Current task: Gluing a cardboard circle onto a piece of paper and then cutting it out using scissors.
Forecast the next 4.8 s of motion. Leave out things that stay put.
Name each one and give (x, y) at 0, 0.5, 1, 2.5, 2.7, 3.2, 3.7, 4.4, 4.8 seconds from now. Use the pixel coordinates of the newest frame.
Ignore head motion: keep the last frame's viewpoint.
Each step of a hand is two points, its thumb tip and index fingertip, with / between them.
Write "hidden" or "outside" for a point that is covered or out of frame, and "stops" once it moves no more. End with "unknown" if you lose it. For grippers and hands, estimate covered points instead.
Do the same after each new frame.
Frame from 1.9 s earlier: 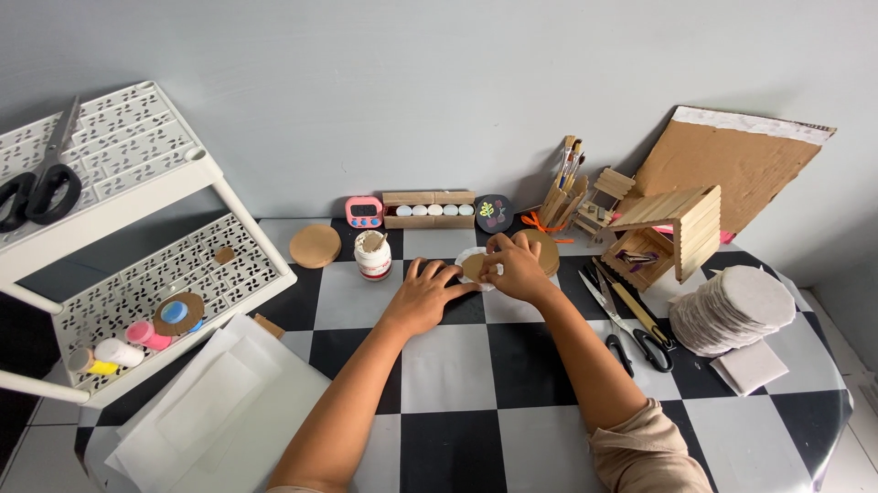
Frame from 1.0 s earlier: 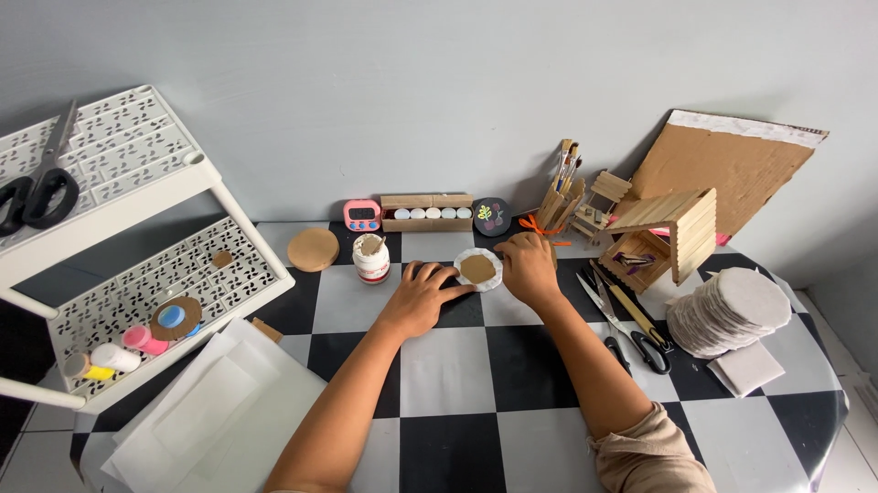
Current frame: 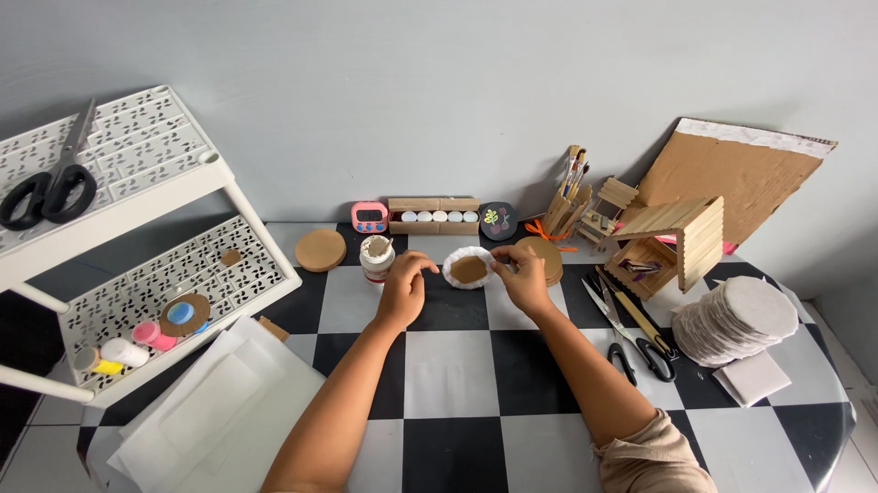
white paper-covered cardboard disc: (468, 267) (463, 275) (458, 274) (456, 269) (455, 267) (456, 273) (456, 279) (455, 283) (454, 269)
left hand: (416, 271)/(436, 272) (430, 270)/(435, 255) (432, 271)/(434, 254) (429, 278)/(434, 252) (429, 278)/(433, 251) (433, 272)/(431, 267) (436, 275)/(433, 271) (435, 271)/(432, 268) (431, 266)/(429, 264)
right hand: (491, 262)/(491, 256) (483, 266)/(482, 266) (482, 273)/(481, 266) (479, 269)/(481, 254) (476, 272)/(479, 262) (477, 269)/(480, 259) (477, 272)/(478, 269) (474, 273)/(476, 273) (474, 274)/(477, 265)

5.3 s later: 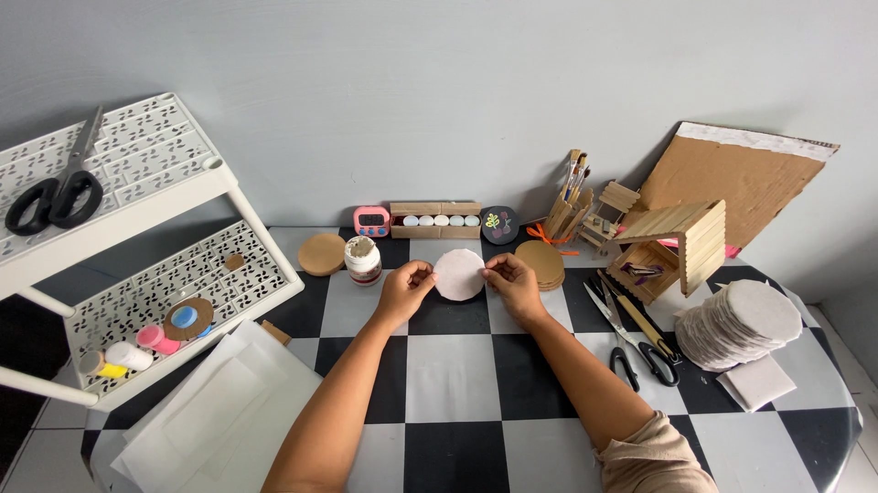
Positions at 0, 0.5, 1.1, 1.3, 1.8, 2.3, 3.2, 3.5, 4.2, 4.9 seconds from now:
white paper-covered cardboard disc: (460, 274) (458, 268) (596, 268) (714, 291) (763, 309) (765, 311) (773, 320) stops
brown cardboard circle: (539, 262) (539, 262) (539, 262) (539, 262) (539, 262) (539, 262) (542, 258) (543, 257) (519, 263) (491, 276)
left hand: (435, 275)/(432, 274) (435, 273)/(431, 257) (572, 287)/(562, 253) (681, 315)/(671, 272) (745, 314)/(732, 287) (750, 323)/(763, 316) (583, 297)/(601, 259) (513, 290)/(514, 260) (505, 266)/(500, 244) (491, 251)/(486, 245)
right hand: (480, 271)/(486, 267) (481, 273)/(484, 259) (632, 277)/(635, 257) (757, 299)/(770, 279) (794, 320)/(803, 307) (788, 328)/(780, 307) (593, 293)/(599, 258) (539, 270)/(551, 242) (541, 275)/(548, 251) (513, 280)/(518, 274)

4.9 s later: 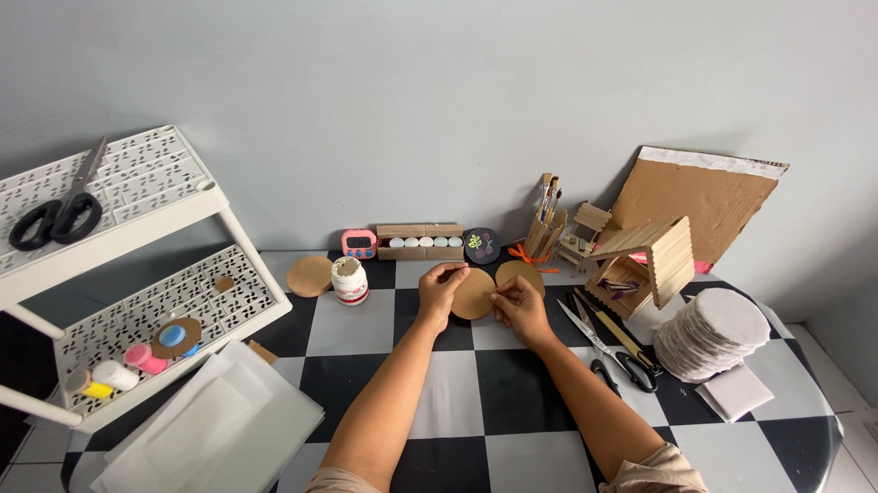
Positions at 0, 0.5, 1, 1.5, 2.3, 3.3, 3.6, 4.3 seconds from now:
brown cardboard circle: (472, 293) (452, 310) (440, 326) (440, 326) hidden (442, 321) (476, 307) (418, 341)
thin white paper sheet: (219, 427) (219, 427) (219, 427) (212, 459) (375, 348) (425, 346) (434, 344) (443, 363)
left hand: (470, 268)/(466, 263) (451, 274)/(454, 265) (271, 402)/(270, 368) (233, 440)/(206, 390) (224, 422)/(199, 372) (386, 358)/(375, 318) (382, 347)/(378, 313) (389, 340)/(387, 306)
right hand: (493, 297)/(497, 290) (473, 314)/(473, 287) (372, 377)/(371, 378) (296, 407)/(306, 403) (443, 305)/(440, 305) (456, 340)/(450, 300) (491, 303)/(495, 276) (446, 337)/(443, 314)

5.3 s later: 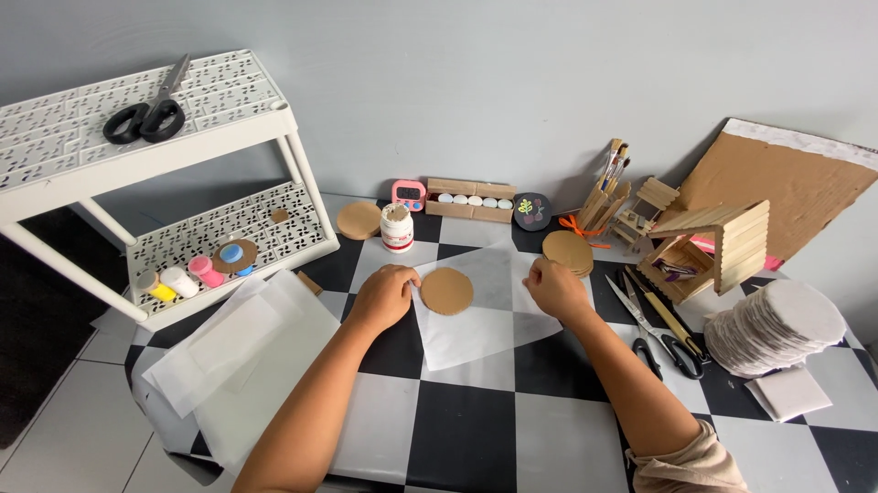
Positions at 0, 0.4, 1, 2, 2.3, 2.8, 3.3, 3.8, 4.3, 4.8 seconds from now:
thin white paper sheet: (483, 307) (485, 296) (485, 297) (485, 297) (485, 296) (485, 295) (470, 299) (457, 299) stops
left hand: (405, 283)/(415, 289) (402, 281)/(427, 271) (408, 287)/(431, 286) (407, 286)/(431, 283) (407, 285)/(429, 281) (406, 285)/(432, 280) (411, 287)/(435, 285) (421, 287)/(447, 283) (423, 292)/(447, 291) (420, 293)/(444, 292)
right hand: (528, 282)/(535, 285) (531, 272)/(535, 258) (533, 281)/(532, 261) (532, 274)/(531, 262) (531, 274)/(530, 261) (531, 278)/(529, 258) (501, 280)/(496, 258) (480, 303)/(466, 284) (481, 303)/(468, 293) (486, 312)/(474, 279)

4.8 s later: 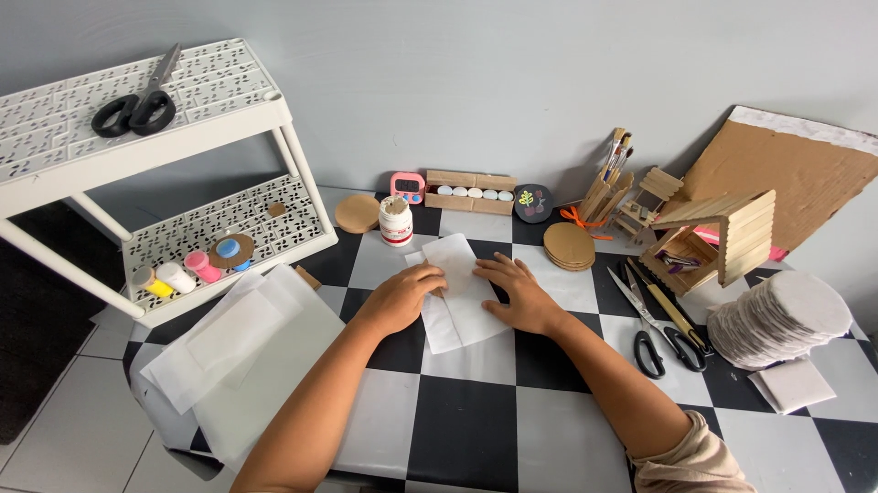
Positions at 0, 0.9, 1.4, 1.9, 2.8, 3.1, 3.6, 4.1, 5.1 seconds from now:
left hand: (420, 287)/(444, 285) (443, 301)/(438, 265) (440, 295)/(441, 279) (461, 298)/(458, 257) (449, 307)/(443, 231) (426, 275)/(429, 255) (423, 283)/(422, 268) (423, 283)/(423, 268) (480, 321)/(470, 258)
right hand: (486, 306)/(474, 272) (478, 311)/(470, 275) (474, 318)/(464, 284) (474, 320)/(467, 283) (473, 325)/(473, 277) (473, 326)/(473, 278) (472, 329)/(472, 277) (472, 329)/(471, 277) (480, 324)/(481, 272)

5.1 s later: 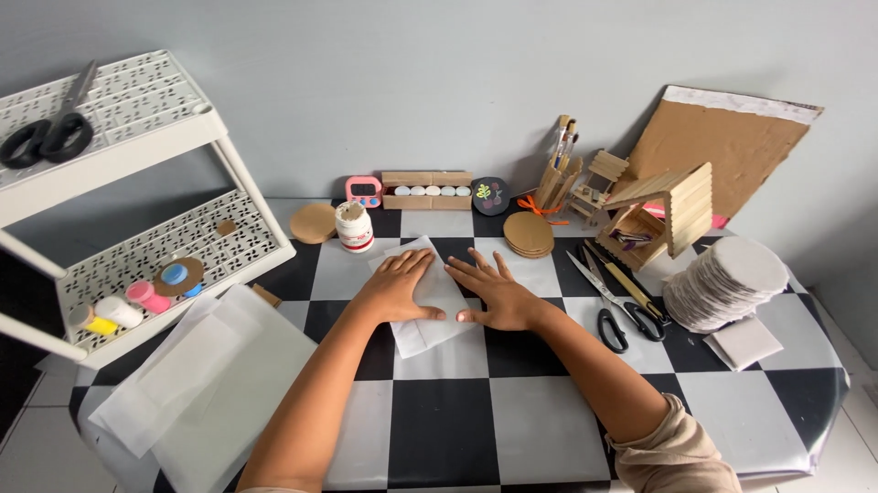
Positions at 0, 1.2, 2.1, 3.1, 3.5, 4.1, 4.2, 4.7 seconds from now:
yellow and black craft knife: (628, 286) (583, 261) (519, 337) (513, 337) (515, 336) (515, 336) (512, 335) (507, 329)
left hand: (449, 318)/(433, 256) (457, 310)/(441, 264) (464, 327)/(442, 260) stops
right hand: (449, 321)/(445, 269) (588, 272)/(584, 257) (520, 341)/(505, 336) (506, 337)/(509, 345) (509, 334)/(510, 339) (506, 329)/(504, 333) (499, 330)/(499, 335) (497, 325)/(497, 327)

